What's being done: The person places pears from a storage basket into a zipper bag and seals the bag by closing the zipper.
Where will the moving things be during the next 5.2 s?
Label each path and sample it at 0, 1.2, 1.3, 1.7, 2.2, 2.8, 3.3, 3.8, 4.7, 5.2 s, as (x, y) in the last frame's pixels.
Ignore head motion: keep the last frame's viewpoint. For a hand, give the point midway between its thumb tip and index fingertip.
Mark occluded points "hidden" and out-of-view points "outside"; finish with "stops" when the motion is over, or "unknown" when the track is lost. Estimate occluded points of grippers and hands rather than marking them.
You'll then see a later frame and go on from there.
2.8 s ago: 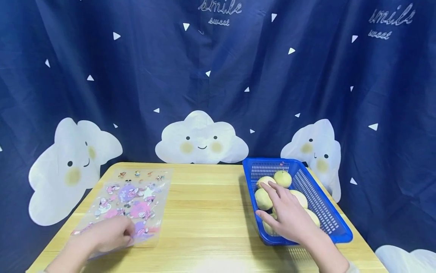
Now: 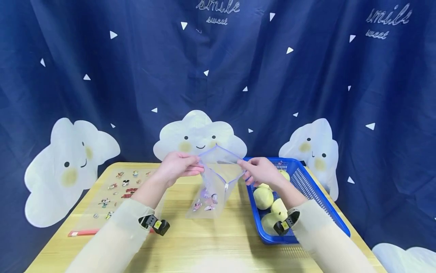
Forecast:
clear zipper bag with purple seal: (213, 184) (212, 188) (212, 188) (211, 187) (211, 187) (209, 190) stops
pale yellow pear: (271, 224) (270, 220) (272, 215) (273, 178) (255, 155) (225, 163) (219, 173) (209, 197) stops
pale yellow pear: (279, 208) (279, 208) (279, 208) (279, 208) (279, 208) (279, 208) (279, 208) (279, 208) (279, 208) (279, 219)
right hand: (242, 169) (265, 218) (266, 211) (271, 174) (256, 150) (221, 162) (217, 172) (251, 169) (279, 206) (280, 215)

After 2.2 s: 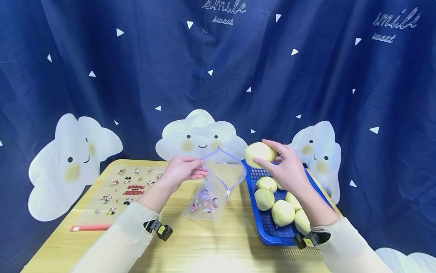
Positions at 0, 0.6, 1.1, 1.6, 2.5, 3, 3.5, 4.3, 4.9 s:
pale yellow pear: (259, 155) (229, 163) (222, 172) (211, 196) stops
pale yellow pear: (283, 213) (283, 213) (283, 213) (283, 213) (283, 213) (282, 220) (281, 218) (272, 176) (235, 166)
right hand: (259, 151) (224, 162) (219, 172) (253, 169) (281, 207) (281, 217) (280, 217) (275, 172) (237, 163)

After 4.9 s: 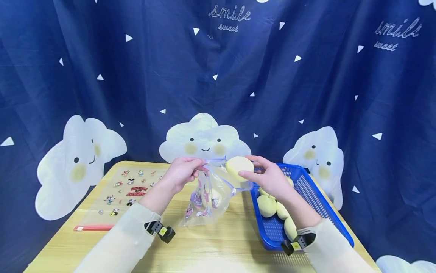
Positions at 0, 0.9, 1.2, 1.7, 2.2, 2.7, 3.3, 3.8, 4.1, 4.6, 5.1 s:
pale yellow pear: (239, 168) (214, 207) (214, 207) (213, 208) (213, 208) (214, 208) (214, 208) (213, 208) (213, 208) (212, 208) hidden
pale yellow pear: (292, 228) (292, 228) (292, 228) (292, 228) (296, 231) (300, 229) (298, 201) (269, 181) (245, 179) (224, 174) (222, 195)
right hand: (240, 166) (258, 172) (280, 184) (293, 209) (293, 226) (293, 224) (291, 192) (262, 174) (240, 174) (220, 172) (232, 165)

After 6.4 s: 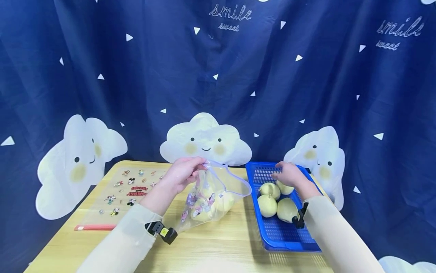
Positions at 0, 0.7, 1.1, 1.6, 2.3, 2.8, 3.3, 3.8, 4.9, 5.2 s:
small yellow-green pear: (285, 186) (284, 184) (283, 183) (288, 176) (272, 160) (247, 167) (229, 175) (203, 185) hidden hidden
left hand: (204, 162) (206, 163) (206, 163) (207, 163) (207, 163) (206, 163) (205, 163) (197, 161) (189, 173) (197, 173)
right hand: (273, 173) (281, 182) (283, 183) (288, 172) (270, 158) (245, 165) (226, 174) (219, 194) (245, 173) (245, 174)

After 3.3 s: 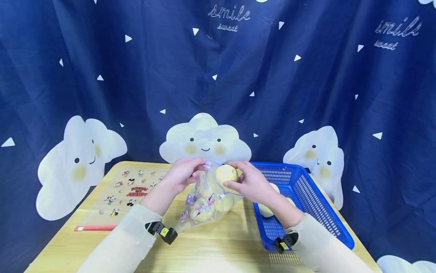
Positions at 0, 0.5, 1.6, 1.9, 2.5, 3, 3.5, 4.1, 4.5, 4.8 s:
clear zipper bag with purple seal: (208, 194) (205, 194) (219, 194) (219, 194) (220, 195) (217, 194) (216, 197) (217, 196) (218, 197) (221, 198)
small yellow-green pear: (227, 175) (202, 185) hidden hidden hidden hidden hidden hidden hidden hidden
left hand: (204, 163) (196, 161) (188, 174) (196, 173) (186, 171) (180, 167) (173, 170) (178, 164) (216, 163) (249, 170)
right hand: (225, 174) (218, 194) (244, 173) (244, 174) (252, 176) (253, 177) stops

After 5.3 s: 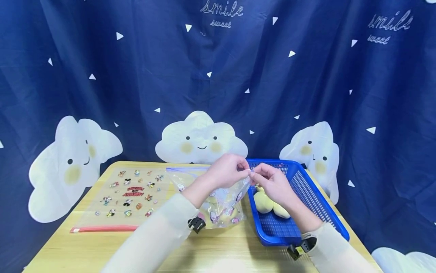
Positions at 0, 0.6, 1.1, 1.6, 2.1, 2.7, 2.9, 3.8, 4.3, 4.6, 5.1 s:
clear zipper bag with purple seal: (217, 197) (212, 196) (212, 196) (213, 196) (214, 200) (213, 198) (214, 200) (215, 164) stops
left hand: (247, 173) (198, 171) (171, 170) (179, 175) (179, 180) (179, 183) (179, 184) (184, 151) stops
right hand: (250, 176) (251, 175) (252, 175) (244, 179) (246, 185) (247, 188) (245, 189) (243, 156) stops

